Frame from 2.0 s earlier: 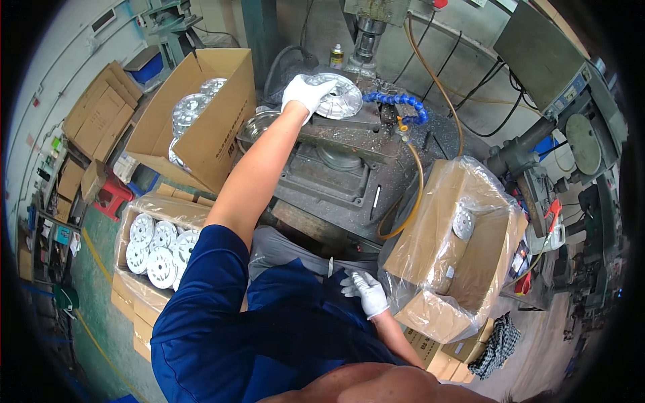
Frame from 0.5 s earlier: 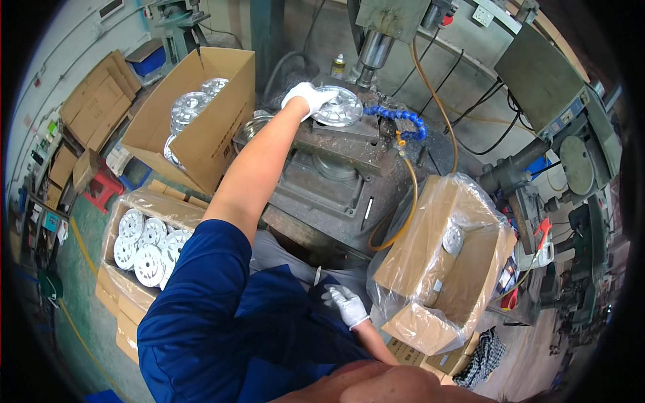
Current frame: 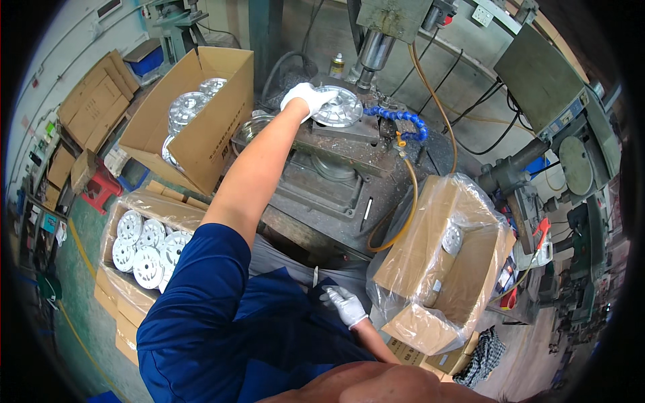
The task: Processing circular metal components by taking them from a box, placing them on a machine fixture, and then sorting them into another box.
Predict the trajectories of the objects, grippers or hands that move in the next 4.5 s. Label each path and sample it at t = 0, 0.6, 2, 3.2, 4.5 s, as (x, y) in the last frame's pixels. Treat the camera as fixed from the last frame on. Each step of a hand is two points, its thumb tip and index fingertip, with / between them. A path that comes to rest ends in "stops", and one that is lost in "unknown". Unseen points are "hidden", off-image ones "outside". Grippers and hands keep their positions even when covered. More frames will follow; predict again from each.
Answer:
round silver metal disc: (336, 106) hidden (337, 107) (336, 106) (423, 258)
right hand: (328, 292)/(323, 289) (328, 292)/(324, 289) (370, 110)/(372, 117) (373, 136)/(369, 149) (434, 261)/(437, 249)

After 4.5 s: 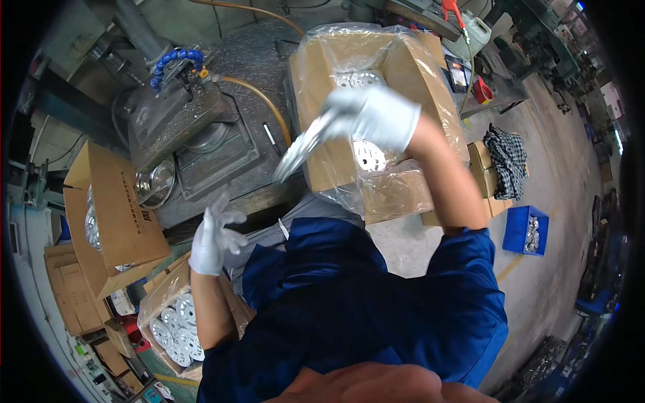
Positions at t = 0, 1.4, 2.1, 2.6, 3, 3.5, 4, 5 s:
round silver metal disc: (305, 146) (370, 92) hidden hidden hidden (381, 119) stops
round silver metal disc: hidden hidden (168, 325) (142, 319) (182, 286) (167, 179) (151, 107) (153, 107)
left hand: (205, 209)/(231, 202) (204, 294)/(201, 284) (162, 344)/(169, 338) (152, 341)/(152, 335) (185, 270)/(151, 232) (164, 167)/(142, 164) (146, 99)/(132, 112) (147, 99)/(138, 119)
right hand: (329, 134)/(326, 118) (363, 111)/(365, 107) (389, 53)/(387, 40) (282, 157)/(281, 144) (207, 231)/(195, 215) (228, 221)/(223, 169) (288, 241)/(274, 223) (295, 244)/(283, 229)

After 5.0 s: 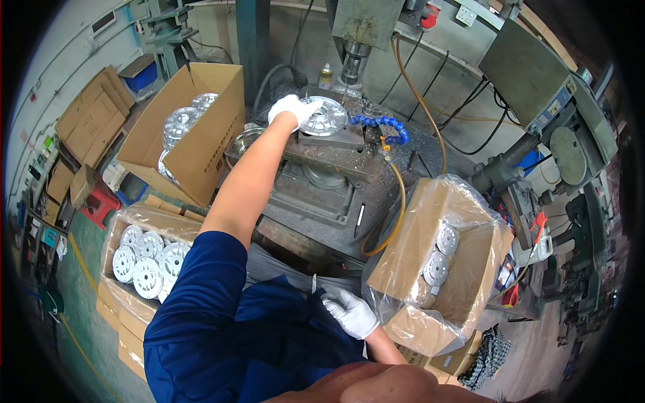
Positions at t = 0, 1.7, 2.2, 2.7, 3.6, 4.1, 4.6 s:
round silver metal disc: (321, 116) (323, 116) (323, 116) (322, 111) (454, 260) (422, 298) (422, 298)
left hand: (322, 105)/(296, 105) (321, 105)/(300, 104) (321, 105)/(298, 103) (317, 93)/(298, 94) (300, 231)/(306, 243) (229, 241)/(235, 248) (261, 258)/(259, 259)
right hand: (324, 305)/(325, 288) (336, 284)/(323, 286) (337, 283)/(323, 285) (341, 283)/(327, 283) (460, 261)/(464, 251) (425, 280)/(428, 271) (418, 294)/(416, 283)

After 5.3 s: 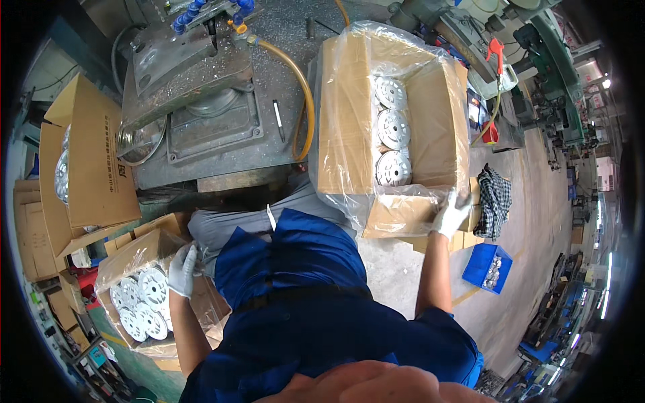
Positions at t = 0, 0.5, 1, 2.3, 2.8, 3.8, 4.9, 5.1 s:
round silver metal disc: hidden hidden (116, 306) (198, 248) (227, 224) (166, 48) stops
left hand: (191, 250)/(195, 247) (201, 247)/(202, 242) (122, 301)/(121, 300) (235, 259)/(229, 243) (231, 207)/(200, 181) (161, 40)/(142, 60) stops
right hand: (454, 188)/(471, 188) (451, 172)/(465, 174) (451, 150)/(446, 138) (235, 202)/(222, 197) (267, 190)/(254, 180) (298, 223)/(294, 217) (305, 204)/(302, 205) (306, 203)/(301, 206)

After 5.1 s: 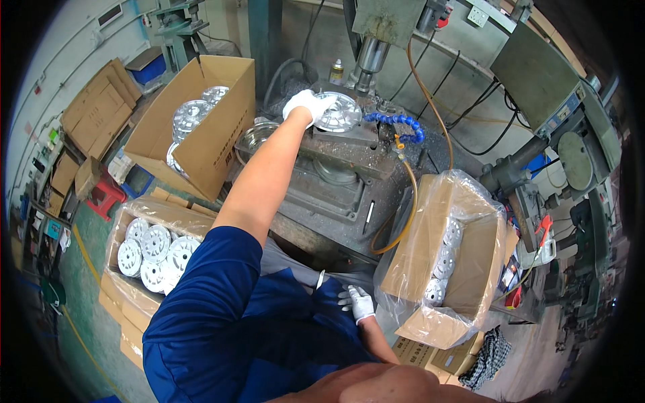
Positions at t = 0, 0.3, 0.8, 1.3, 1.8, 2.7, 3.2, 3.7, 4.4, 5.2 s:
round silver metal disc: (336, 112) (337, 111) (336, 111) (335, 111) (334, 110) (349, 281) (448, 232) (431, 218) hidden hidden
left hand: (335, 101)/(312, 98) (336, 101)/(312, 101) (334, 99)/(311, 100) (335, 100)/(310, 100) (334, 94)/(310, 94) (310, 226)/(325, 240) (233, 228)/(237, 238) (208, 246)/(206, 248) (128, 250)/(137, 248) (118, 258)/(122, 247)
right hand: (349, 287)/(343, 287) (350, 287)/(343, 288) (352, 287)/(345, 288) (352, 287)/(345, 287) (353, 285)/(346, 285) (364, 287)/(370, 272) (457, 229)/(461, 238) (439, 222)/(437, 226) (481, 237)/(474, 239) (424, 250)/(419, 240)

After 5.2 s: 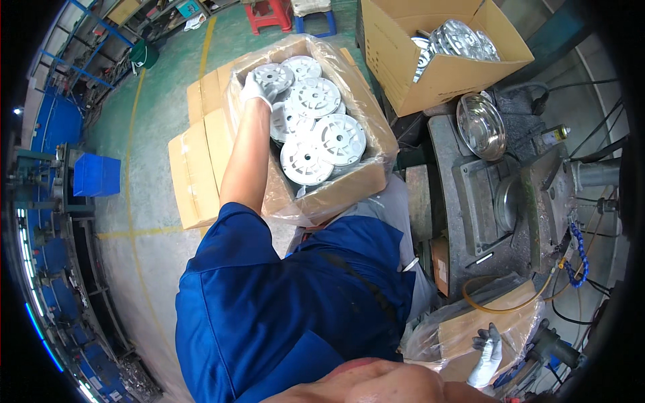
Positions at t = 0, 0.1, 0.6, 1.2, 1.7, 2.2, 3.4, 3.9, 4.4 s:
round silver metal disc: (271, 80) (276, 75) (358, 74) (490, 265) (514, 211) (557, 183) (553, 178) (556, 184) (557, 184)
left hand: (251, 72)/(265, 66) (255, 69)/(267, 66) (342, 84)/(340, 68) (476, 255)/(504, 192) (521, 204)/(524, 169) (564, 178)/(552, 146) (561, 172)/(547, 142) (563, 176)/(549, 148) (564, 177)/(548, 149)
right hand: (492, 339)/(493, 325) (490, 338)/(491, 325) (471, 328)/(473, 310) (482, 280)/(490, 263) (459, 293)/(449, 275) (429, 307)/(422, 293) (409, 289)/(404, 280) (412, 284)/(407, 277) (414, 286)/(408, 278)

